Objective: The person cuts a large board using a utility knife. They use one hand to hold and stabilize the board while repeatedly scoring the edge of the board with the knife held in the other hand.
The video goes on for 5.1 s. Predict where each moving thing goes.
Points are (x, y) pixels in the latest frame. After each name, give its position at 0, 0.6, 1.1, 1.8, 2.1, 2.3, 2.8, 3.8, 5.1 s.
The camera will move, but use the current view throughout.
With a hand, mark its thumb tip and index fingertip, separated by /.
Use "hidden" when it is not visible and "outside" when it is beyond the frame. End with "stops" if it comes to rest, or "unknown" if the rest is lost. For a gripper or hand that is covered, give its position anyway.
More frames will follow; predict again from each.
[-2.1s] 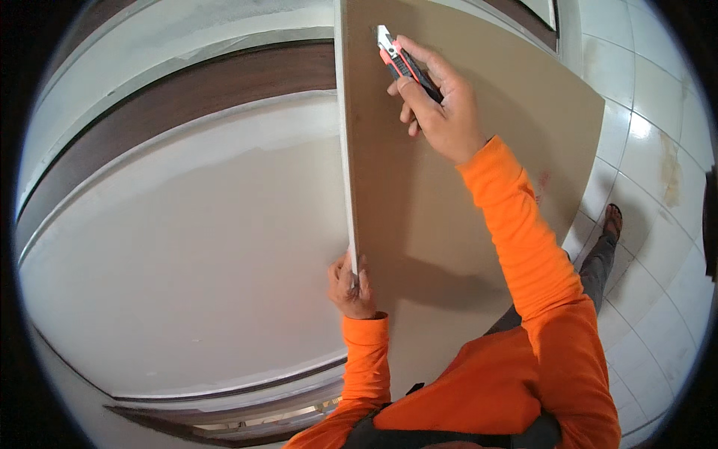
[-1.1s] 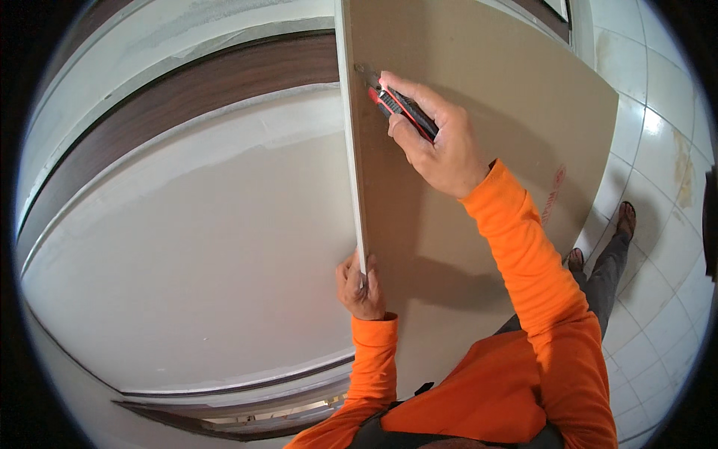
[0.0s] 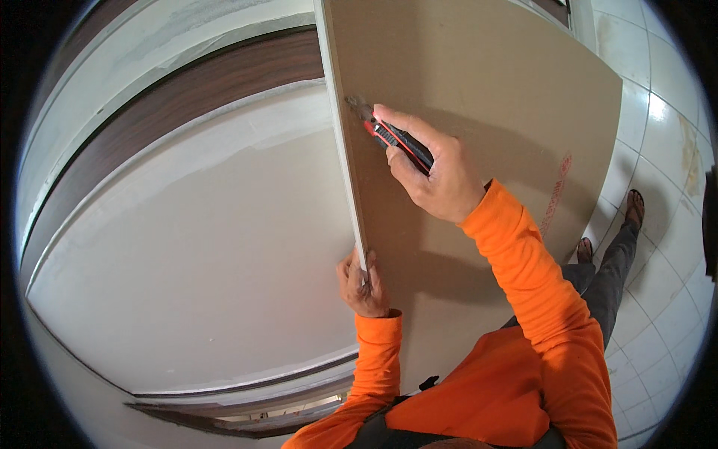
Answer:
red and black utility knife: (393, 137) (397, 116) (392, 137) (395, 168) (397, 180) (396, 188) (398, 212) (408, 207) (398, 218)
left hand: (370, 256)/(364, 248) (369, 257)/(364, 249) (370, 258)/(365, 249) (370, 253)/(362, 246) (370, 254)/(364, 247) (367, 256)/(364, 247) (369, 256)/(365, 247) (386, 307)/(375, 293) (383, 322)/(375, 311)
right hand: (395, 152)/(383, 114) (400, 131)/(388, 93) (397, 152)/(382, 114) (400, 182)/(384, 143) (402, 194)/(387, 157) (400, 201)/(386, 164) (401, 222)/(387, 188) (406, 223)/(396, 189) (396, 229)/(387, 202)

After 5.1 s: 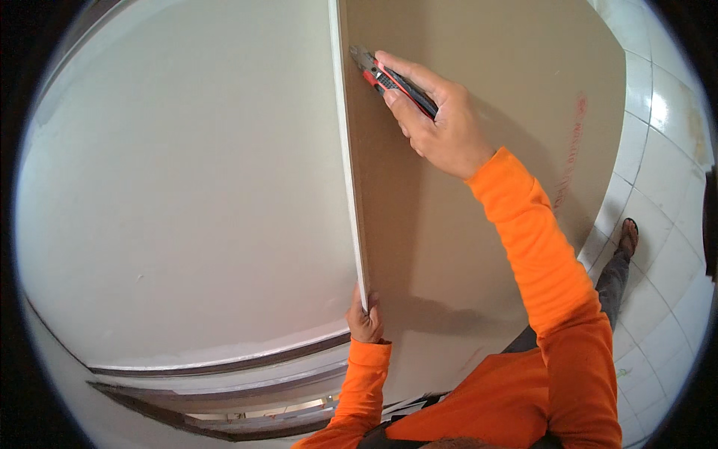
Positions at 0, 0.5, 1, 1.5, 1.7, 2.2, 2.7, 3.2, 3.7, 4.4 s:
red and black utility knife: (394, 83) (397, 103) (403, 130) (405, 153) (408, 163) (408, 184) (408, 207) (410, 229) (399, 249) hidden
left hand: (372, 294)/(362, 278) (374, 294)/(360, 276) (374, 295)/(362, 277) (374, 296)/(363, 277) (375, 296)/(363, 278) (377, 295)/(364, 277) (376, 295)/(365, 277) (378, 294)/(365, 276) (382, 299)/(368, 278) (405, 229)/(388, 211)
right hand: (392, 93)/(380, 65) (394, 113)/(383, 80) (400, 140)/(388, 104) (405, 164)/(393, 130) (405, 173)/(394, 138) (406, 194)/(395, 159) (405, 218)/(395, 184) (408, 240)/(396, 207) (405, 258)/(397, 228) (438, 151)/(435, 93)

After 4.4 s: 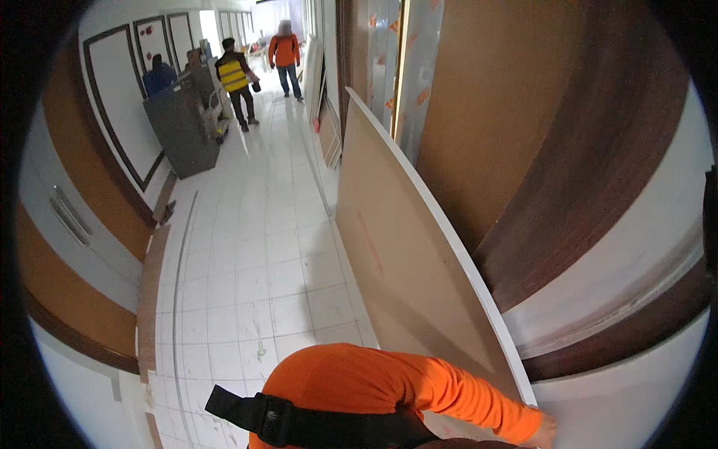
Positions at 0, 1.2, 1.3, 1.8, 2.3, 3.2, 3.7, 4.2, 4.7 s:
red and black utility knife: hidden outside outside outside outside outside outside (521, 439) (514, 430)
left hand: (535, 445)/outside (519, 432)/(532, 434) (511, 417)/(528, 421) (482, 329)/(503, 333) (480, 300)/(483, 293) (484, 288)/(485, 287) (486, 296)/(485, 291) (487, 299)/(486, 295) (489, 312)/(489, 306)
right hand: outside outside outside outside outside outside outside/(534, 447) (518, 440)/(528, 438) (509, 429)/(520, 429)

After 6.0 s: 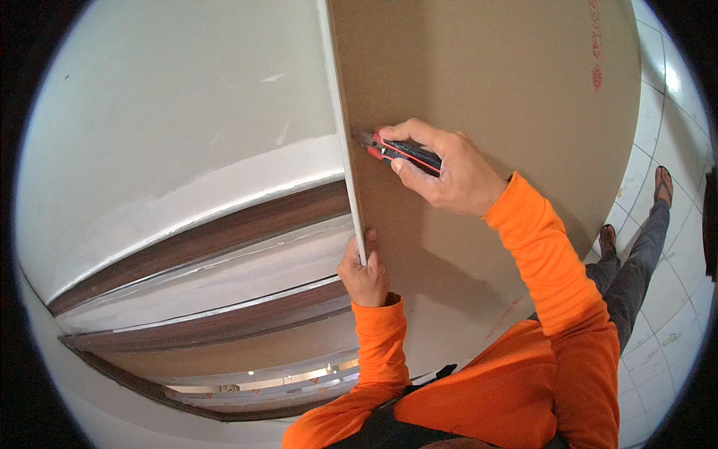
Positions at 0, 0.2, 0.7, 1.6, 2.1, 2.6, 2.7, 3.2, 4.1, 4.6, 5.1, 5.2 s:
red and black utility knife: (401, 153) (400, 149) (416, 147) (398, 151) (400, 150) (399, 175) (400, 177) (399, 200) (399, 199) (402, 232) (398, 244) (399, 251)
left hand: (371, 230)/(370, 233) (371, 228)/(369, 231) (385, 222)/(382, 222) (376, 225)/(375, 224) (374, 228)/(374, 227) (373, 225)/(373, 224) (374, 225)/(374, 225) (381, 237)/(369, 223) (387, 318)/(387, 314) stops
right hand: (398, 162)/(387, 136) (399, 162)/(388, 136) (409, 170)/(402, 127) (399, 163)/(386, 131) (403, 159)/(389, 124) (399, 182)/(386, 151) (400, 186)/(388, 155) (397, 210)/(388, 185) (393, 207)/(382, 177) (398, 240)/(389, 217) (397, 253)/(389, 230) (398, 258)/(391, 236)

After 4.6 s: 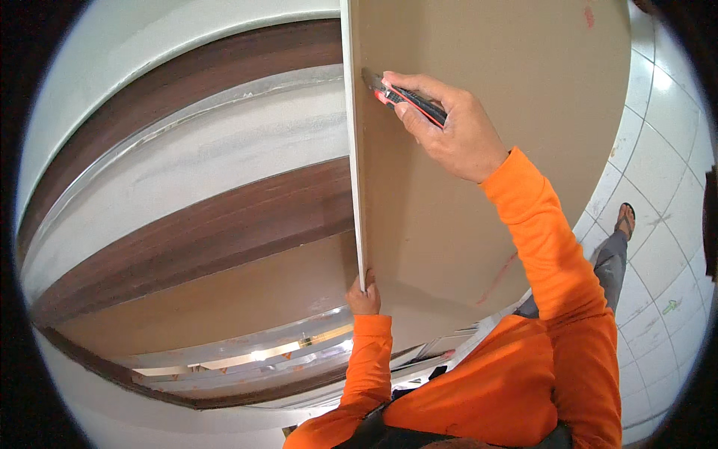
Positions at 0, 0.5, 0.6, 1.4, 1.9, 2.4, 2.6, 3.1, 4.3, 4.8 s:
red and black utility knife: (407, 99) (402, 120) (402, 133) (398, 195) (392, 222) (394, 246) (395, 237) (395, 242) (385, 298) (383, 312)
left hand: (370, 276)/(368, 269) (370, 270)/(369, 268) (370, 270)/(369, 267) (372, 265)/(371, 260) (372, 260)/(371, 258) (373, 266)/(369, 254) (374, 285)/(369, 272) (374, 321)/(372, 315) stops
right hand: (403, 106)/(390, 82) (400, 129)/(390, 103) (401, 139)/(391, 114) (394, 201)/(390, 171) (389, 228)/(385, 202) (390, 249)/(387, 228) (392, 248)/(388, 226) (392, 251)/(391, 230) (384, 303)/(381, 288) (383, 315)/(380, 303)

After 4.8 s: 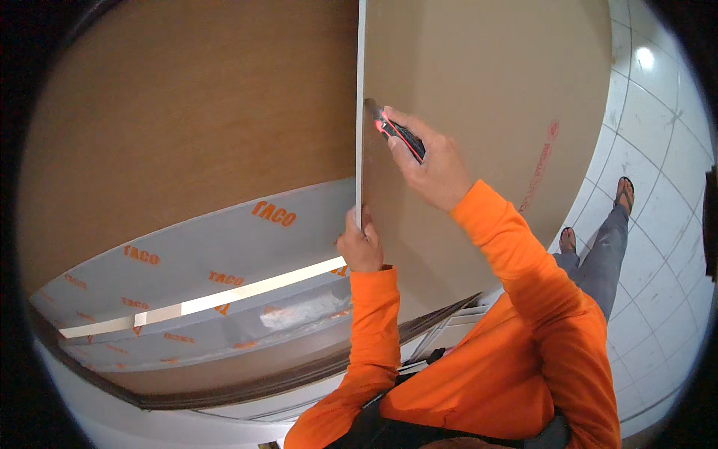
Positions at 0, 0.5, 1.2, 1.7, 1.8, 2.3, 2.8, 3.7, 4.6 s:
red and black utility knife: (397, 132) (396, 173) (407, 172) (393, 212) (392, 222) (394, 265) (395, 317) (385, 327) (377, 357)
left hand: (365, 212)/(363, 208) (367, 218)/(360, 205) (368, 320)/(365, 311) (363, 319)/(362, 316) (363, 320)/(361, 316) (366, 322)/(363, 317) (371, 332)/(367, 328) (364, 367)/(358, 361) (362, 364)/(358, 358)
right hand: (397, 138)/(390, 112) (396, 181)/(390, 156) (403, 185)/(401, 156) (391, 223)/(387, 196) (389, 233)/(385, 206) (393, 278)/(389, 254) (395, 326)/(390, 308) (383, 333)/(378, 320) (379, 360)/(374, 351)

